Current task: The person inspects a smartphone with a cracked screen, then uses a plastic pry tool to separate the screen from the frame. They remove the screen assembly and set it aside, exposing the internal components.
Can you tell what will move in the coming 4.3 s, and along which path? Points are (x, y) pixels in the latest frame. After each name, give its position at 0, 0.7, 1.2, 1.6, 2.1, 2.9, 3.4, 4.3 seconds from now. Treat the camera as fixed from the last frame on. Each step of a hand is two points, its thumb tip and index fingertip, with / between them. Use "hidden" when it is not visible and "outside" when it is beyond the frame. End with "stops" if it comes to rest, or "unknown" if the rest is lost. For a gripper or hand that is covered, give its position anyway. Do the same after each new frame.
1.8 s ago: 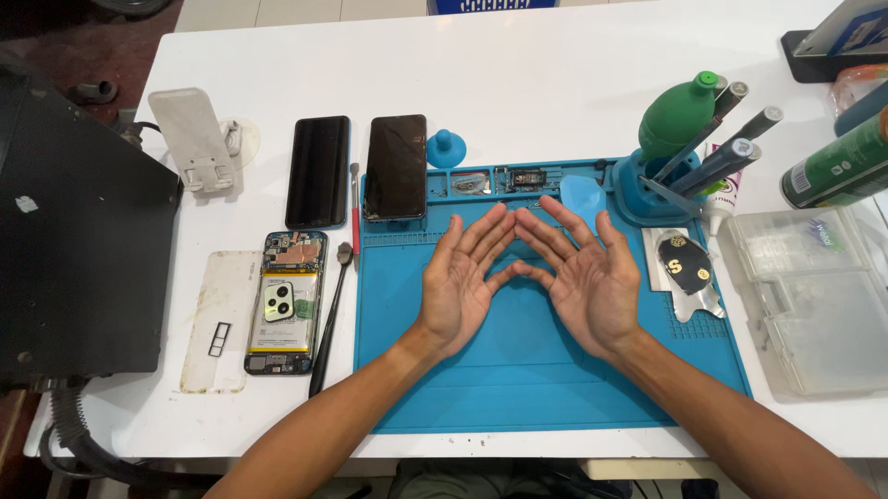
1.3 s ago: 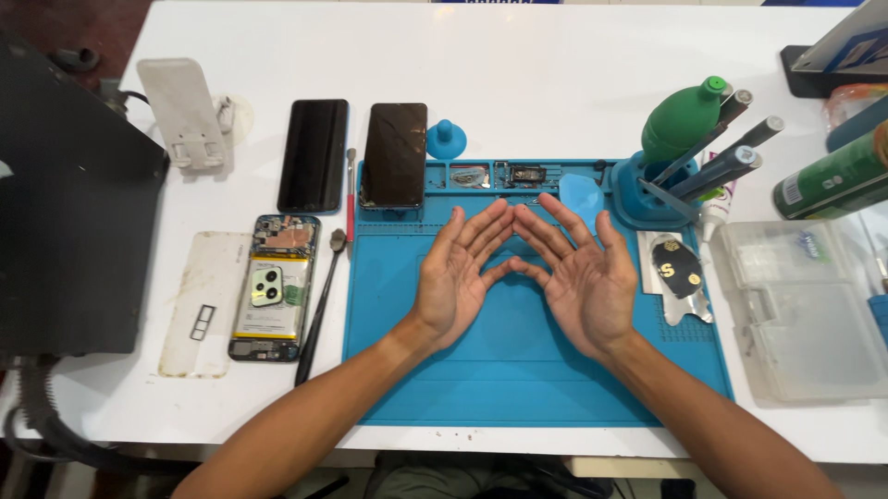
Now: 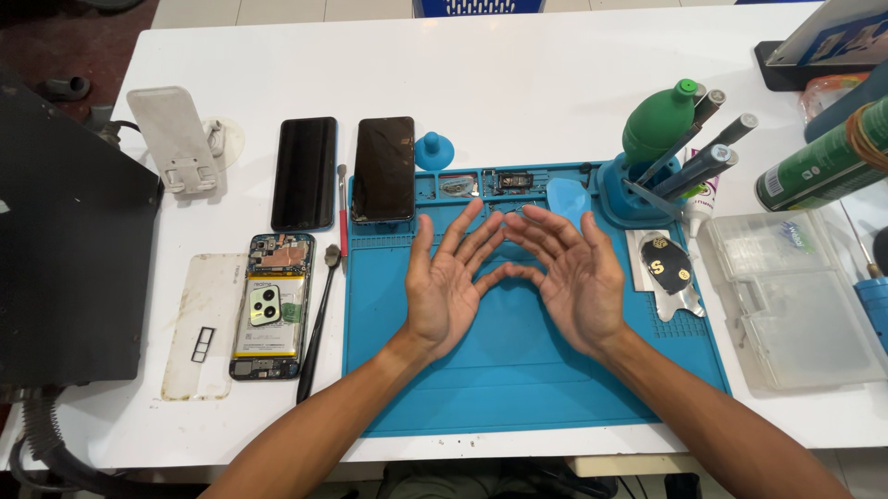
cracked smartphone with lavender back: (384, 169) (384, 169) (384, 169) (380, 172) (387, 176) (501, 220) (508, 222) (533, 222)
left hand: (417, 222)/(483, 202) (487, 238)/(507, 255) (449, 216)/(433, 195) (384, 200)/(338, 195) (390, 202)/(378, 192) (444, 216)/(453, 201) (455, 222)/(461, 203) (462, 260)/(479, 242)
right hand: (594, 215)/(523, 212) (538, 232)/(555, 256) (487, 300)/(485, 242) (483, 303)/(477, 253) (486, 296)/(482, 258) (565, 208)/(547, 218) (575, 198)/(554, 214) (588, 199)/(584, 178)

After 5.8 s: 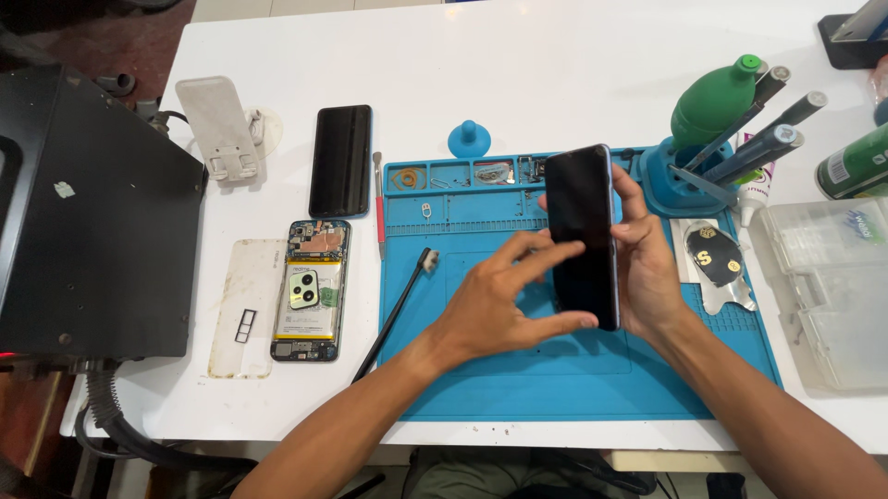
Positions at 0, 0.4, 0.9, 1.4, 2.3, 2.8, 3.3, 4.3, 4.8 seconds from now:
cracked smartphone with lavender back: (583, 236) (567, 252) (568, 254) (571, 250) (546, 237) (545, 235) (556, 227) (557, 227) (554, 234)
left hand: (589, 334)/(579, 246) (558, 262)/(534, 195) (547, 259)/(536, 193) (549, 279)/(527, 188) (534, 254)/(500, 174) (521, 249)/(505, 178) (535, 253)/(516, 186) (532, 251)/(507, 178) (529, 245)/(518, 192)
right hand: (613, 224)/(594, 162) (620, 233)/(571, 191) (616, 231)/(557, 205) (621, 236)/(566, 211) (592, 217)/(567, 189) (525, 299)/(565, 182) (591, 246)/(562, 198) (566, 228)/(558, 212) (563, 229)/(575, 193)

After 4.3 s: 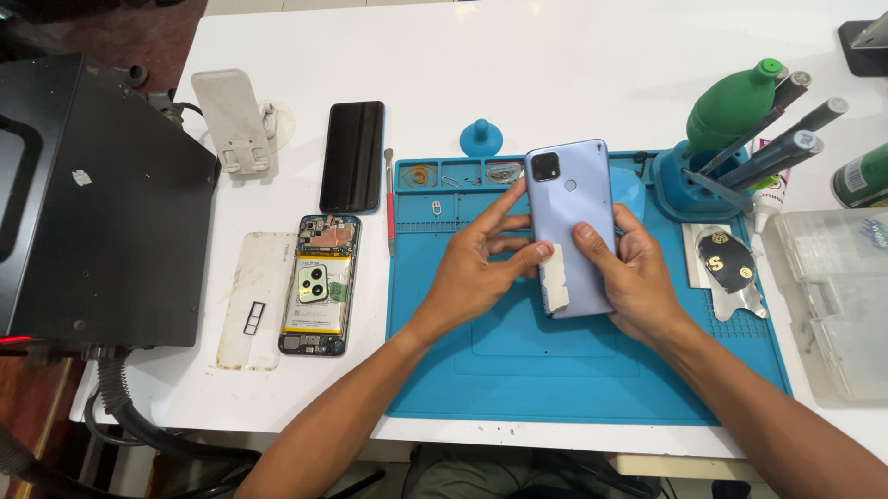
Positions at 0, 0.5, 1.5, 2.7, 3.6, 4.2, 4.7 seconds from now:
cracked smartphone with lavender back: (573, 229) (570, 236) (579, 237) (565, 244) (565, 243) (570, 260) (570, 261)
black-handled cleaning brush: (418, 325) (418, 325) (418, 325) (397, 294) (397, 282) stops
metal SIM ejector pin: (437, 209) (437, 209) (437, 209) (437, 209) (483, 212) (522, 214) (528, 216)
left hand: (548, 252)/(524, 178) (545, 247)/(534, 192) (559, 266)/(563, 206) (402, 202)/(395, 210) (474, 200)/(476, 188) (511, 210)/(509, 201) (519, 220)/(520, 213)
right hand: (583, 230)/(574, 214) (579, 231)/(592, 195) (606, 259)/(583, 195) (576, 223)/(560, 204) (568, 246)/(565, 209) (566, 237)/(549, 219) (568, 235)/(549, 221)

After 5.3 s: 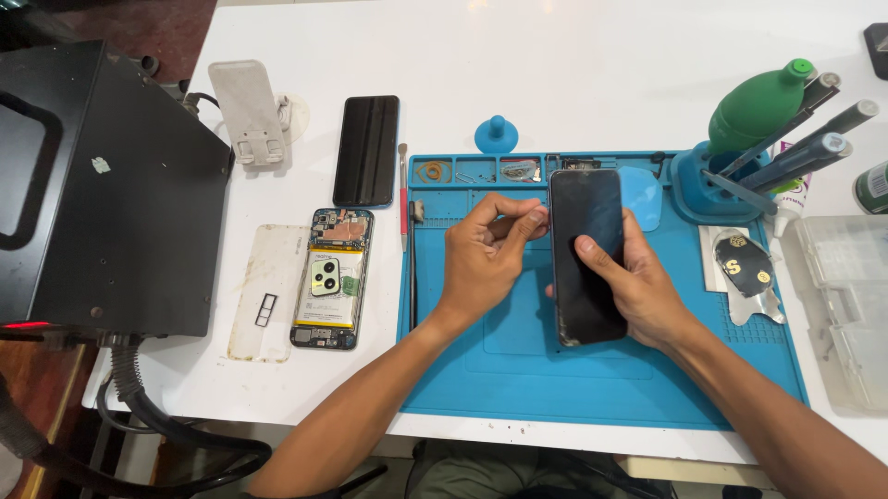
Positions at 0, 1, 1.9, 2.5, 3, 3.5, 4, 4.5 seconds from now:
cracked smartphone with lavender back: (588, 256) (591, 245) (596, 245) (603, 241) (607, 235) (599, 235) stops
metal SIM ejector pin: (545, 212) hidden (545, 216) (539, 229) (522, 227) stops
left hand: (538, 214)/(541, 211) (535, 210)/(542, 194) (529, 211)/(538, 201) (531, 231)/(534, 223) (555, 240)/(553, 185) (613, 314)/(563, 184) (607, 307)/(564, 186) (603, 305)/(565, 189)
right hand: (583, 240)/(580, 213) (638, 235)/(563, 215) (647, 237)/(558, 220) (653, 232)/(569, 211) (659, 230)/(582, 220) (653, 227)/(603, 223) stops

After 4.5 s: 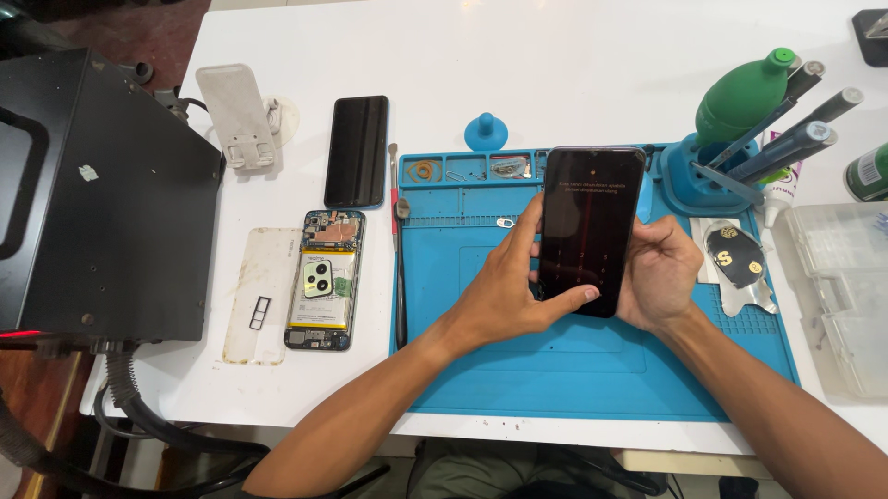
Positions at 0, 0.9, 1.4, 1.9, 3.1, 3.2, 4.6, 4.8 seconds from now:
cracked smartphone with lavender back: (590, 231) (587, 231) (583, 235) (575, 249) (572, 253) stops
left hand: (593, 298)/(553, 184) (591, 296)/(555, 188) (527, 211)/(539, 182) (518, 209)/(524, 222) (516, 209)/(524, 212) (513, 209)/(521, 212) stops
right hand: (643, 224)/(592, 220) (641, 226)/(589, 219) (629, 222)/(549, 209) (618, 227)/(539, 221) (600, 215)/(539, 233) (601, 213)/(541, 232) (595, 214)/(552, 222) (591, 215)/(559, 215)

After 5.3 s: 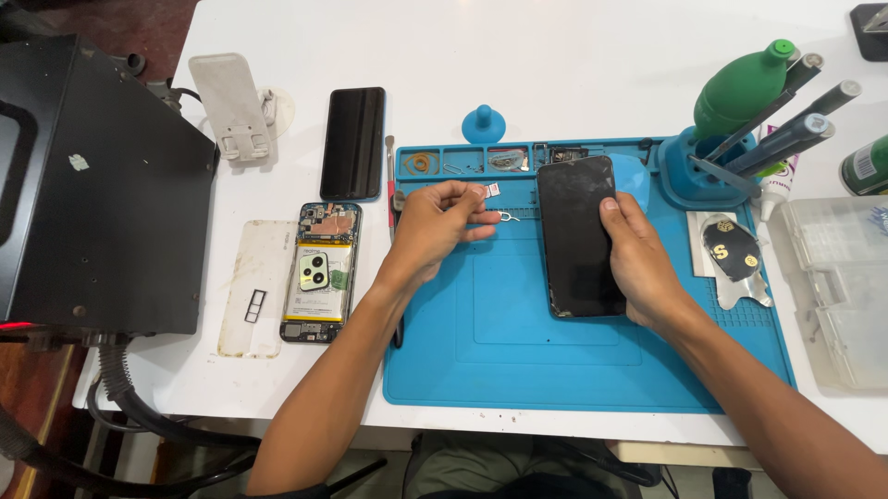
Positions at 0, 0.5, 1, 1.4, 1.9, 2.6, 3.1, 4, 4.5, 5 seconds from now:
cracked smartphone with lavender back: (583, 237) (600, 233) (572, 290) (560, 293) stops
SIM tray with cards: (488, 191) (486, 190) (492, 182) (526, 202) (551, 227) (548, 224) (551, 218) (639, 222) (644, 223) (651, 225)
flat blue plastic pry tool: (631, 182) (631, 182) (631, 182) (631, 182) (631, 182) (631, 182) (624, 187) (669, 153) (659, 146) (523, 168)
left hand: (480, 189)/(488, 198) (476, 189)/(483, 193) (482, 181)/(490, 185) (514, 201)/(521, 204) (538, 225)/(543, 231) (536, 239)/(537, 218) (540, 233)/(538, 215) (633, 233)/(626, 219) (633, 232)/(624, 199) (541, 158)/(540, 145)
right hand: (608, 203)/(584, 197) (612, 206)/(603, 194) (556, 269)/(544, 234) (547, 263)/(547, 228) (554, 244)/(551, 212) (557, 239)/(553, 214) (610, 209)/(635, 162) (680, 170)/(684, 150) (675, 162)/(676, 148) (543, 286)/(562, 195)

